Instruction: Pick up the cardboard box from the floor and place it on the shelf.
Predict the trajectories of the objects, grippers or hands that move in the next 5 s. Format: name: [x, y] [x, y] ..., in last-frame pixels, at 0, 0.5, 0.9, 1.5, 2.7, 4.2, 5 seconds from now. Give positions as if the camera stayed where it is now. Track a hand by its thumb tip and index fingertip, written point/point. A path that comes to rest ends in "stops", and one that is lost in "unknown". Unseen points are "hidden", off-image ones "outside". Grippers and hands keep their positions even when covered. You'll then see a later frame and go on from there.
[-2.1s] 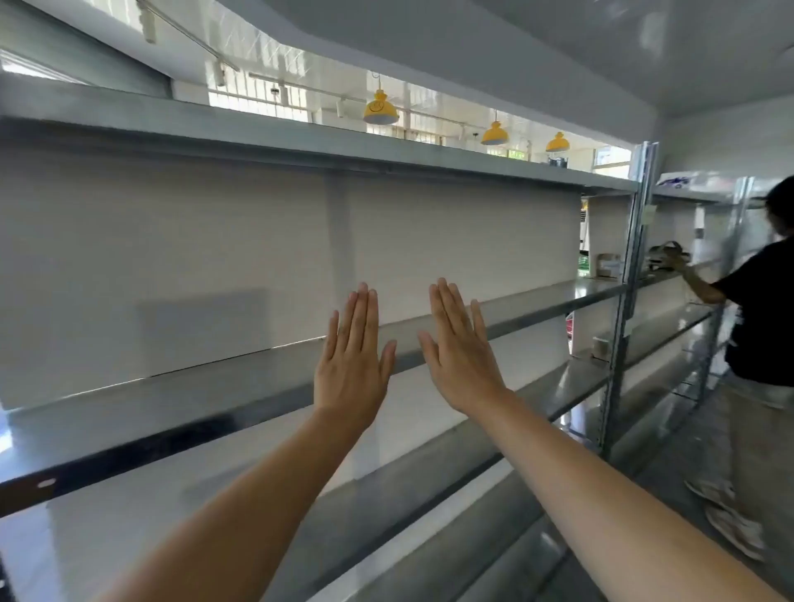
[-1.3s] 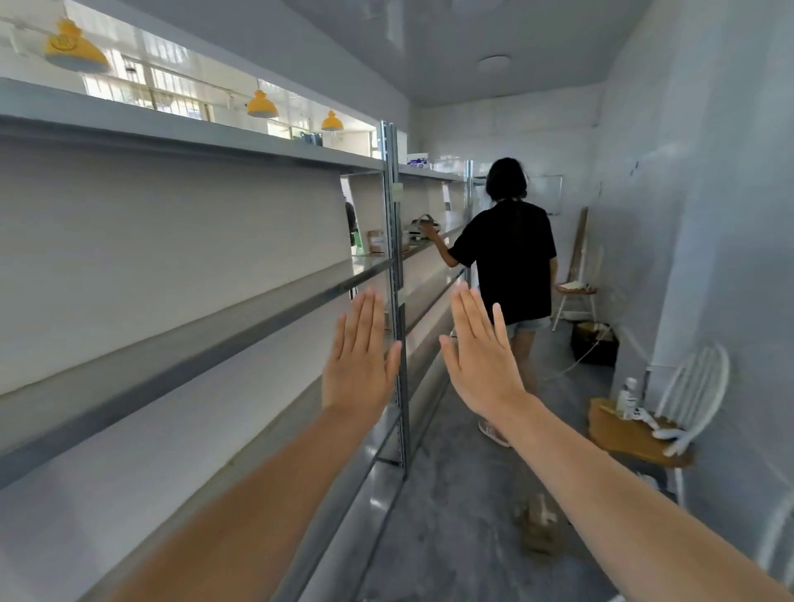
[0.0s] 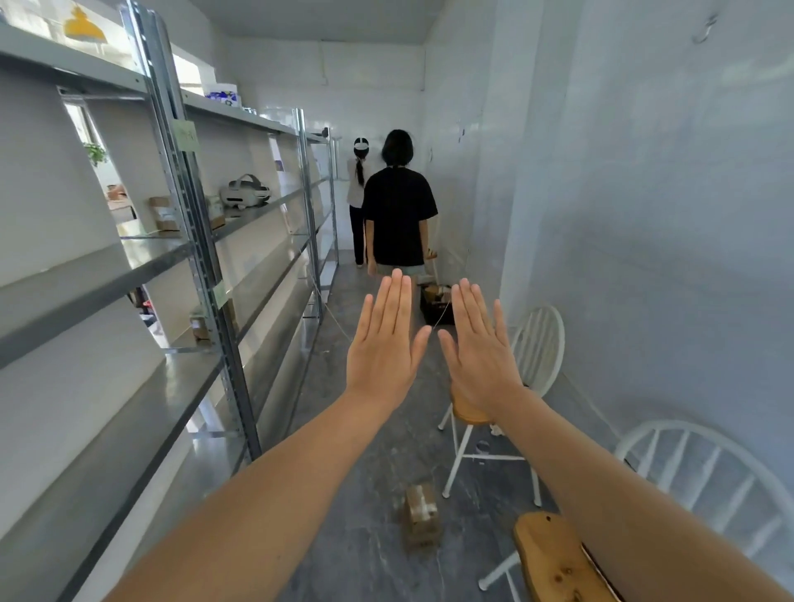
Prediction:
left hand: [425, 326]/[399, 282] [402, 311]/[382, 273] [406, 297]/[388, 265] [448, 275]/[431, 247] [430, 266]/[416, 245] [428, 261]/[418, 246] [419, 336]/[408, 328]
right hand: [445, 328]/[459, 287] [417, 311]/[430, 277] [414, 300]/[426, 268] [452, 275]/[457, 251] [436, 267]/[443, 248] [430, 265]/[435, 250] [422, 348]/[424, 339]

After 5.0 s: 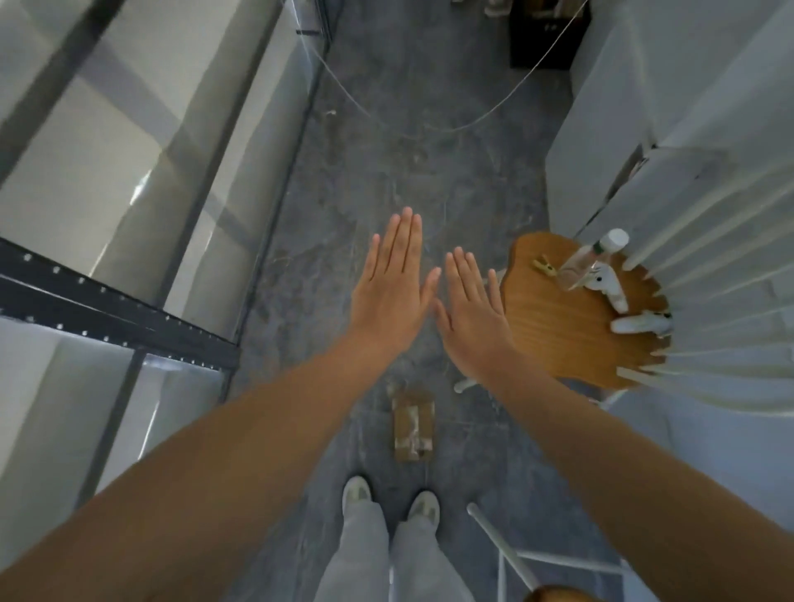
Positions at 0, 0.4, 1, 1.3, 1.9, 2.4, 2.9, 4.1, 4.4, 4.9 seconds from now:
small taped cardboard box with green note and shipping label: [414, 428] [414, 428] [412, 432] [403, 423] [345, 355] outside hidden hidden hidden hidden
left hand: [433, 265]/[408, 218] [406, 366]/[393, 346] [387, 423]/[391, 434] [383, 415]/[395, 427] [327, 350]/[327, 349] outside unknown
right hand: [438, 294]/[454, 253] [423, 377]/[437, 355] [429, 413]/[436, 417] [417, 402]/[418, 409] [366, 327]/[369, 326] [60, 186]/[64, 194] unknown

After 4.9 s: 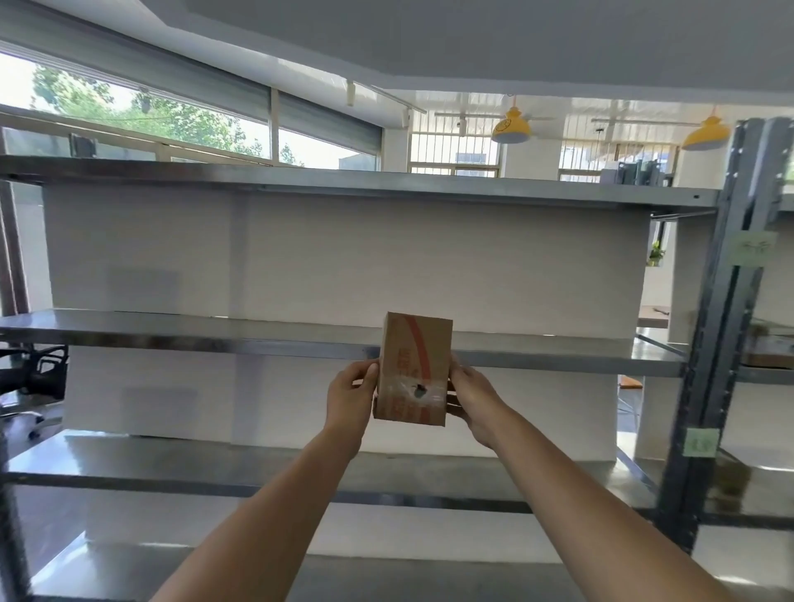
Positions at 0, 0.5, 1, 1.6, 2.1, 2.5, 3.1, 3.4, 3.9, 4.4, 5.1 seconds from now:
small taped cardboard box with green note and shipping label: [414, 369] [399, 382] [398, 374] [394, 371] [396, 379] [391, 375] [392, 368] [391, 370] [381, 369] [384, 378] [393, 363]
left hand: [374, 367]/[389, 367] [362, 359]/[376, 373] [363, 364]/[374, 369] [356, 365]/[369, 371] [359, 374]/[362, 369] [346, 369]/[368, 378] [356, 378]/[369, 376] [345, 383]/[354, 363] [334, 374]/[346, 369] [325, 366]/[360, 374] [354, 383]/[340, 372]
right hand: [446, 351]/[426, 373] [435, 358]/[421, 377] [424, 367]/[416, 375] [433, 350]/[414, 364] [426, 353]/[408, 365] [416, 383]/[411, 359] [415, 378]/[416, 353] [399, 394]/[429, 351] [415, 363]/[416, 351] [422, 353]/[425, 332] [453, 346]/[443, 343]

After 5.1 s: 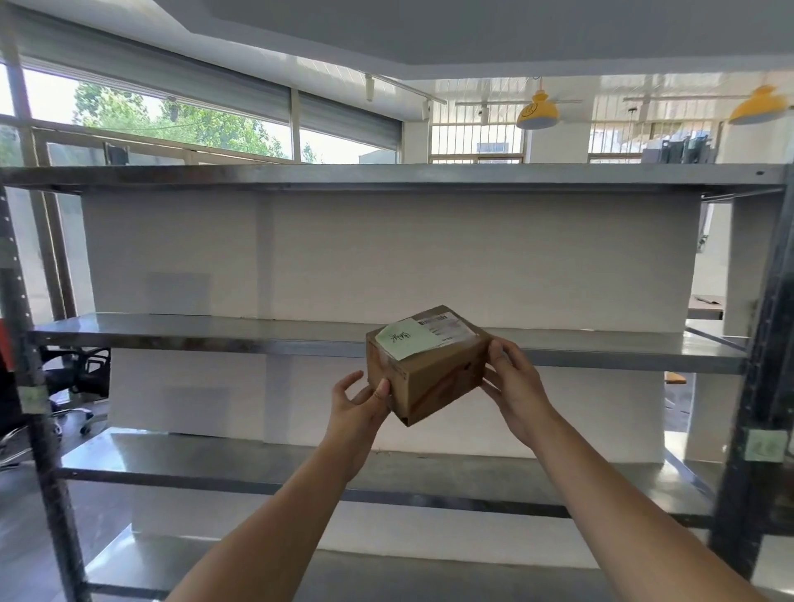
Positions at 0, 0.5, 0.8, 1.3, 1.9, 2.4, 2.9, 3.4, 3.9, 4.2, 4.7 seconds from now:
small taped cardboard box with green note and shipping label: [427, 364] [429, 366] [399, 373] [303, 426] [147, 452] outside outside outside outside outside outside
left hand: [386, 385]/[371, 373] [375, 378]/[379, 364] [350, 382]/[359, 377] [248, 441]/[254, 434] [62, 475]/[81, 468] outside outside outside outside outside outside
right hand: [490, 345]/[479, 342] [479, 354]/[471, 340] [448, 359]/[435, 343] [356, 406]/[332, 400] [213, 414]/[179, 422] [72, 429]/[34, 440] [24, 448]/outside outside outside outside outside

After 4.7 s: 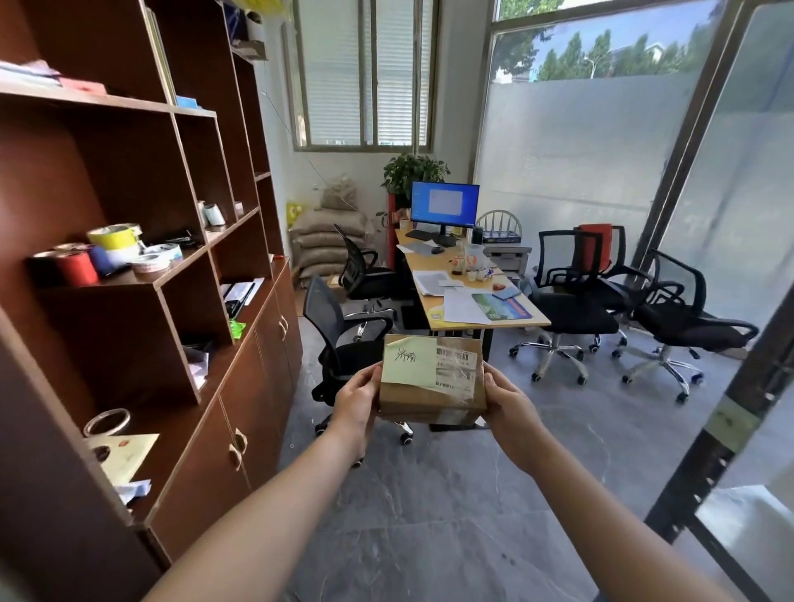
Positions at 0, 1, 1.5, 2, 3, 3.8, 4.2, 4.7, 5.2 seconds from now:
small taped cardboard box with green note and shipping label: [432, 379] [456, 316] [512, 319] [586, 344] [677, 454] [740, 481] outside outside outside
left hand: [380, 370]/[389, 366] [421, 309]/[427, 309] [479, 305]/[487, 306] [555, 331]/[565, 332] [641, 421]/[659, 425] [695, 441]/[721, 446] [771, 464]/outside outside [787, 539]/outside
right hand: [483, 378]/[469, 363] [495, 312]/[482, 307] [552, 322]/[544, 318] [632, 359]/[632, 353] [727, 505]/[738, 493] outside outside outside outside

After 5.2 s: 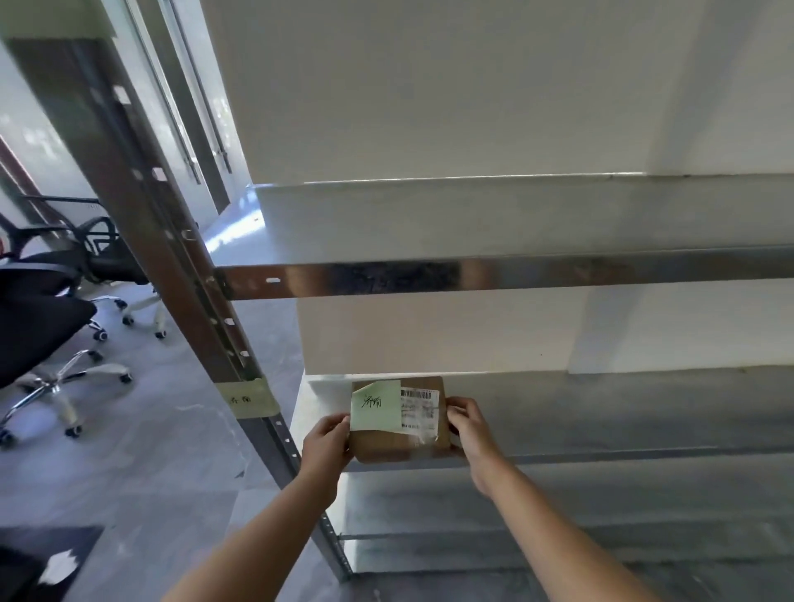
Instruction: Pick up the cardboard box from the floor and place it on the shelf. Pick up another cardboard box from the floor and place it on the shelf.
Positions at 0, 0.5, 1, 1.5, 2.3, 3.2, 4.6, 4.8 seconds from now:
left hand: [351, 425]/[357, 420] [352, 435]/[359, 415] [377, 390]/[372, 361] [646, 543]/[653, 447] unknown
right hand: [446, 412]/[440, 406] [442, 411]/[429, 397] [461, 410]/[467, 384] [684, 533]/[774, 481] unknown

